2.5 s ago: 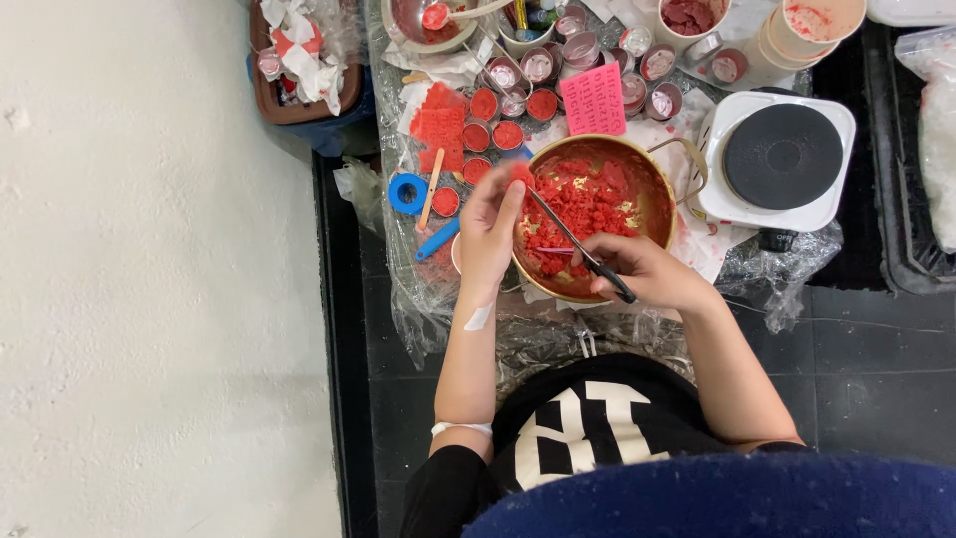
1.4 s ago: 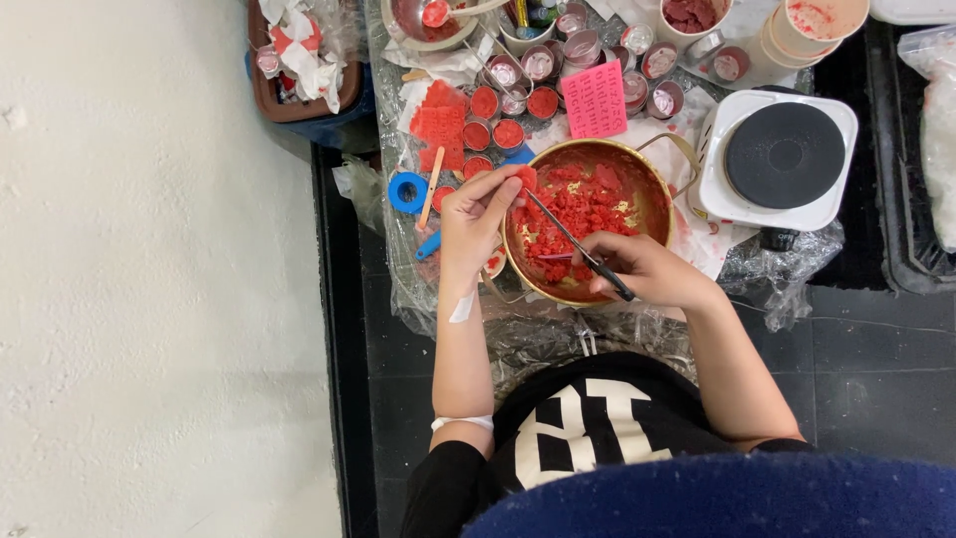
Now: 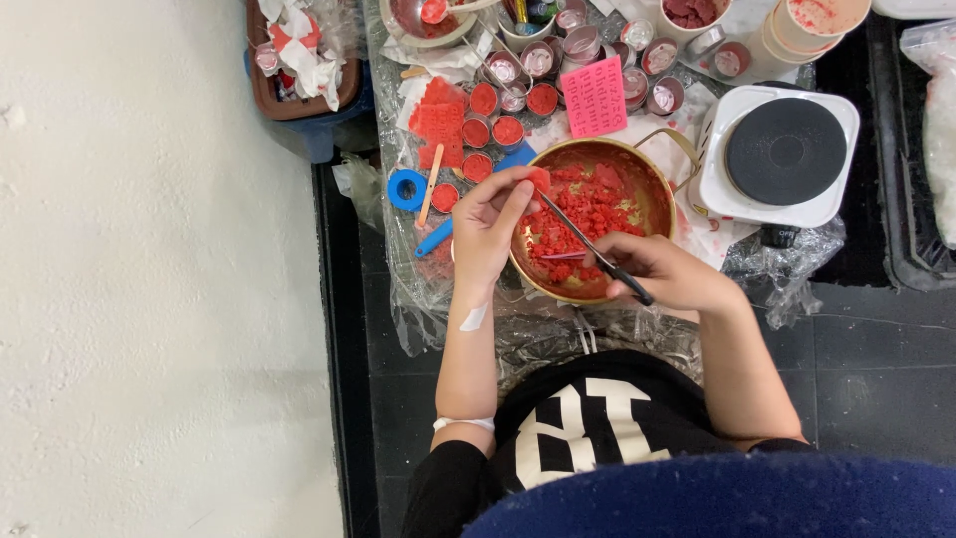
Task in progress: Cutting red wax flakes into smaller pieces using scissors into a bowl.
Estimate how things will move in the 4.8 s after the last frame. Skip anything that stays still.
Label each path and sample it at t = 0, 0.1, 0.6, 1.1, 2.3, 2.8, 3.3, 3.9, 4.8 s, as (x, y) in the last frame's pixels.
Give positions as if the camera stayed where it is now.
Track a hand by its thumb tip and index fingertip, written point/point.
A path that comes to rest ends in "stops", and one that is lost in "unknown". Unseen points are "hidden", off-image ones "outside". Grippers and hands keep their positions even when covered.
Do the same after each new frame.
black-handled scissors: (597, 256) (606, 256) (621, 264) (644, 242) (637, 259) (640, 257) (620, 223) (611, 213) (611, 213)
pink tweezers: (563, 256) (563, 256) (563, 256) (563, 256) (563, 256) (563, 256) (563, 256) (563, 256) (649, 205)
red wax flake: (538, 179) (544, 182) (560, 198) (580, 191) (576, 189) (575, 194) (544, 189) (553, 202) (572, 205)
left hand: (527, 188)/(531, 171) (532, 191)/(536, 172) (546, 204)/(564, 185) (582, 197)/(549, 141) (574, 200)/(572, 168) (575, 203)/(553, 153) (539, 198)/(515, 158) (554, 210)/(534, 172) (568, 214)/(551, 186)
right hand: (604, 296)/(589, 265) (613, 298)/(602, 265) (633, 304)/(615, 271) (647, 276)/(630, 246) (644, 296)/(631, 271) (644, 297)/(633, 265) (637, 252)/(637, 203) (590, 260)/(589, 253) (633, 206)/(646, 194)

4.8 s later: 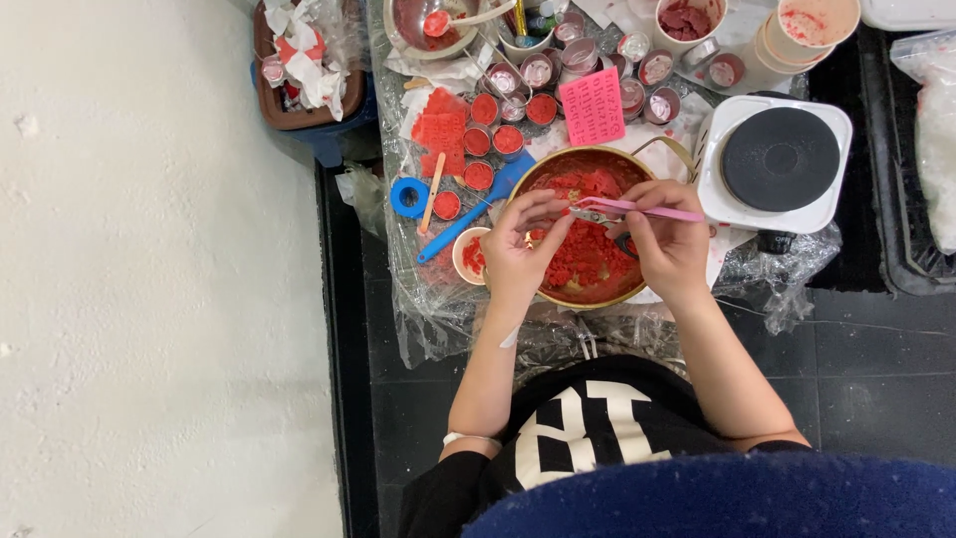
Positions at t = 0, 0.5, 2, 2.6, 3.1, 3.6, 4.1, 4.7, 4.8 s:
black-handled scissors: (609, 220) (609, 220) (609, 220) (609, 220) (609, 220) (609, 220) (613, 218) (676, 226) (674, 228)
pink tweezers: (642, 209) (632, 224) (628, 236) (632, 234) (637, 226) (612, 234) (588, 242) stops
red wax flake: (571, 211) (576, 210) (575, 214) (574, 218) (560, 219) (532, 218) hidden hidden hidden
left hand: (568, 220)/(550, 192) (573, 220)/(557, 194) (568, 227)/(554, 199) (574, 229)/(556, 197) (557, 229)/(536, 205) (524, 227)/(509, 207) (474, 241)/(471, 228) (592, 188)/(600, 155) (602, 186)/(601, 159)
right hand: (632, 212)/(643, 200) (615, 225)/(634, 219) (615, 238)/(630, 228) (622, 239)/(638, 227) (626, 230)/(640, 218) (598, 264)/(562, 249) (649, 248)/(626, 208) (692, 256)/(682, 211) (692, 258)/(681, 211)

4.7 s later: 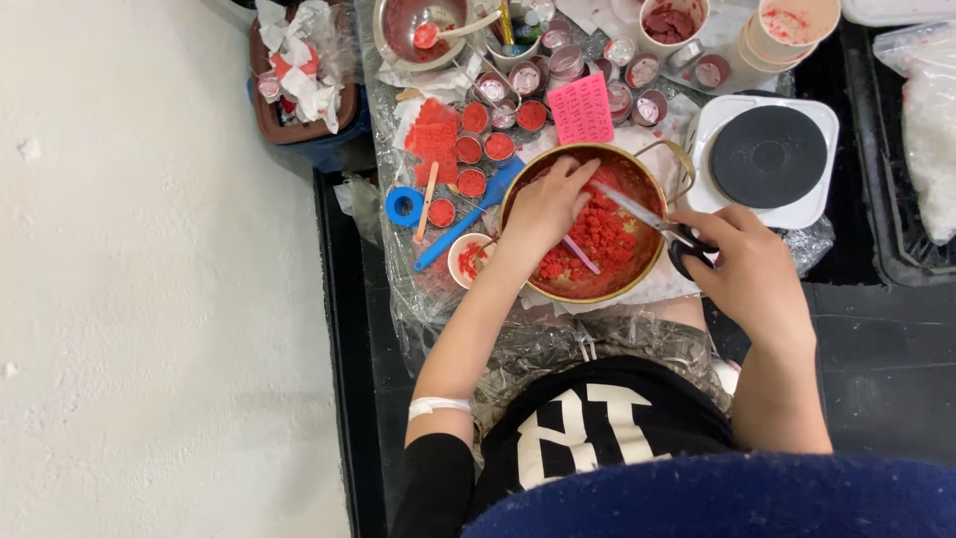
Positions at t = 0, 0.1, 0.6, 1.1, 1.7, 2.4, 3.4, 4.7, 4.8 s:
black-handled scissors: (666, 229) (664, 230) (652, 229) (615, 269) stops
red wax flake: hidden hidden (586, 176) (564, 187) (566, 190) (565, 194) (570, 209) (580, 207) (581, 206)
left hand: (586, 193)/(593, 162) (596, 192)/(594, 165) (589, 185)/(580, 163) (550, 198)/(542, 192) (555, 204)/(545, 199) (559, 208)/(544, 205) (552, 208)/(559, 195) (559, 220)/(559, 198) (559, 219)/(558, 195)
right hand: (684, 259)/(673, 214) (683, 260)/(671, 214) (648, 266)/(662, 222) (615, 313)/(604, 277) (616, 310)/(606, 286) (611, 313)/(599, 285) (620, 317)/(604, 286) (627, 311)/(614, 276) (625, 313)/(611, 276)

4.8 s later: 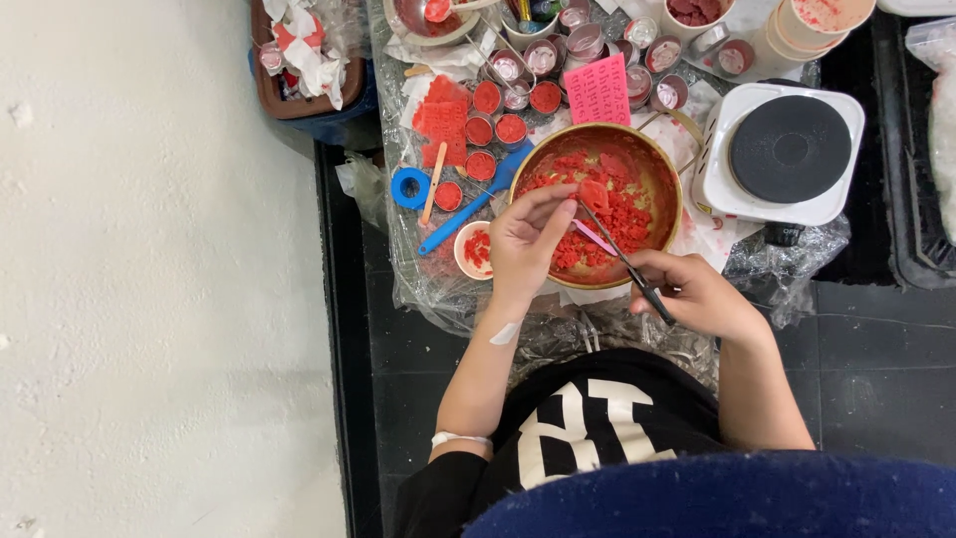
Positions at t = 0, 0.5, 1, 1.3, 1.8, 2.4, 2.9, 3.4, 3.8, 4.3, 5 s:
black-handled scissors: (627, 265) (625, 266) (623, 270) (619, 269) (619, 257) (622, 278) (659, 274) (658, 243) (649, 181) (625, 195) (585, 269)
red wax flake: (592, 196) (578, 199) (582, 204) (583, 202) (550, 200) hidden hidden hidden hidden hidden hidden
red wax flake: hidden hidden hidden hidden hidden hidden hidden (586, 209) (590, 224) (588, 216) (556, 178)
left hand: (568, 209)/(568, 183) (560, 205)/(564, 192) (568, 212)/(570, 199) (569, 208)/(571, 194) (541, 209)/(540, 195) (560, 242)/(565, 225) (603, 224)/(604, 193) (578, 224)/(575, 215) (575, 240)/(572, 235) (584, 235)/(582, 205) (542, 191)/(539, 185)
right hand: (632, 307)/(618, 268) (632, 308)/(620, 268) (628, 316)/(611, 278) (617, 311)/(601, 276) (614, 296)/(609, 260) (630, 309)/(623, 270) (655, 306)/(661, 277) (645, 282)/(634, 251) (606, 224)/(620, 195) (598, 238)/(610, 204) (579, 309)/(576, 280)

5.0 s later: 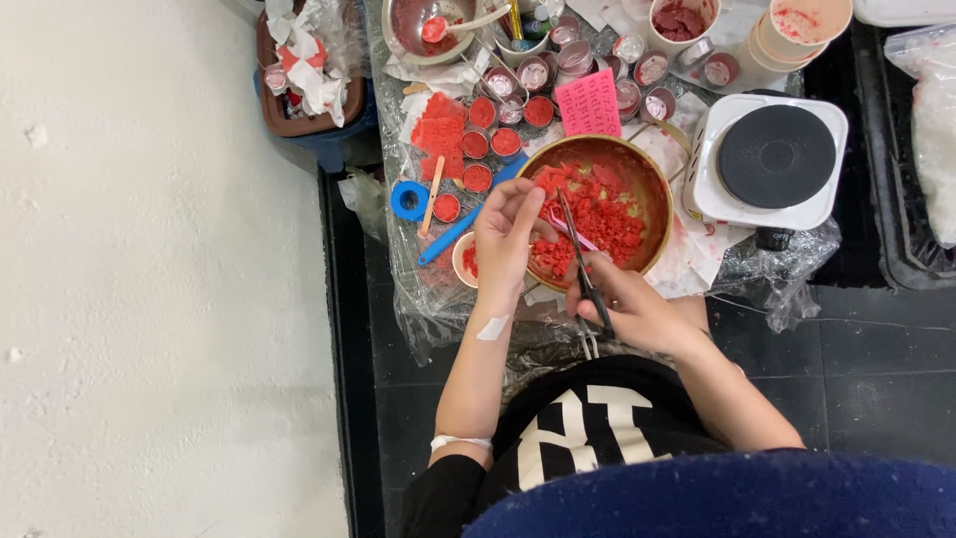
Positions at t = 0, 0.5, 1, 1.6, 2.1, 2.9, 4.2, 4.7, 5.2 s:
black-handled scissors: (581, 269) (589, 260) (588, 259) (587, 265) (592, 270) (596, 269) (603, 270) (605, 274) (611, 277)
red wax flake: (550, 181) (561, 198) (561, 197) (561, 190) (560, 188) (558, 196) (555, 199) (559, 198) (565, 201)
left hand: (536, 194)/(534, 188) (557, 205)/(553, 207) (558, 208)/(554, 210) (543, 198)/(541, 200) (542, 196)/(540, 197) (549, 205)/(545, 203) (547, 206)/(550, 195) (554, 205)/(559, 189) (559, 209)/(565, 191)
right hand: (576, 308)/(573, 280) (586, 298)/(578, 278) (590, 300)/(578, 280) (589, 306)/(578, 289) (592, 304)/(581, 291) (594, 307)/(584, 290) (610, 314)/(594, 297) (610, 319)/(599, 297) (613, 324)/(604, 298)

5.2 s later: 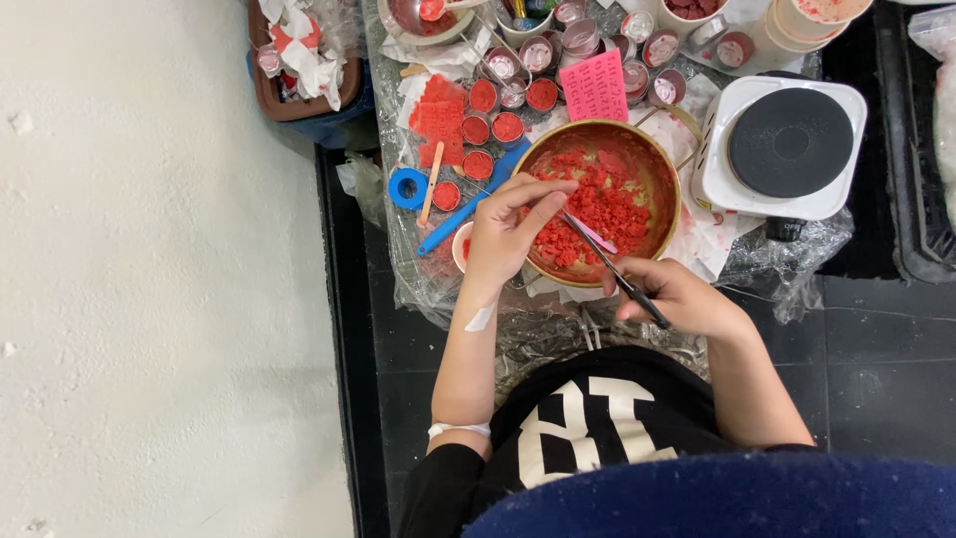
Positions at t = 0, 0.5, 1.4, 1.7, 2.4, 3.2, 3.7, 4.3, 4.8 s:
black-handled scissors: (614, 271) (617, 264) (619, 262) (623, 265) (626, 267) (634, 255) (600, 181) (603, 181) (607, 187)
left hand: (562, 201)/(568, 182) (565, 208)/(558, 186) (560, 210)/(557, 181) (559, 207)/(565, 181) (558, 212)/(562, 174) (550, 208)/(552, 178) (549, 202)/(551, 188) (548, 202)/(550, 185) (571, 218)/(568, 201)
right hand: (615, 318)/(606, 292) (612, 311)/(613, 288) (611, 304)/(619, 284) (619, 310)/(618, 285) (620, 309)/(620, 283) (623, 297)/(627, 270) (633, 212)/(612, 166) (615, 190)/(623, 169) (575, 236)/(590, 217)

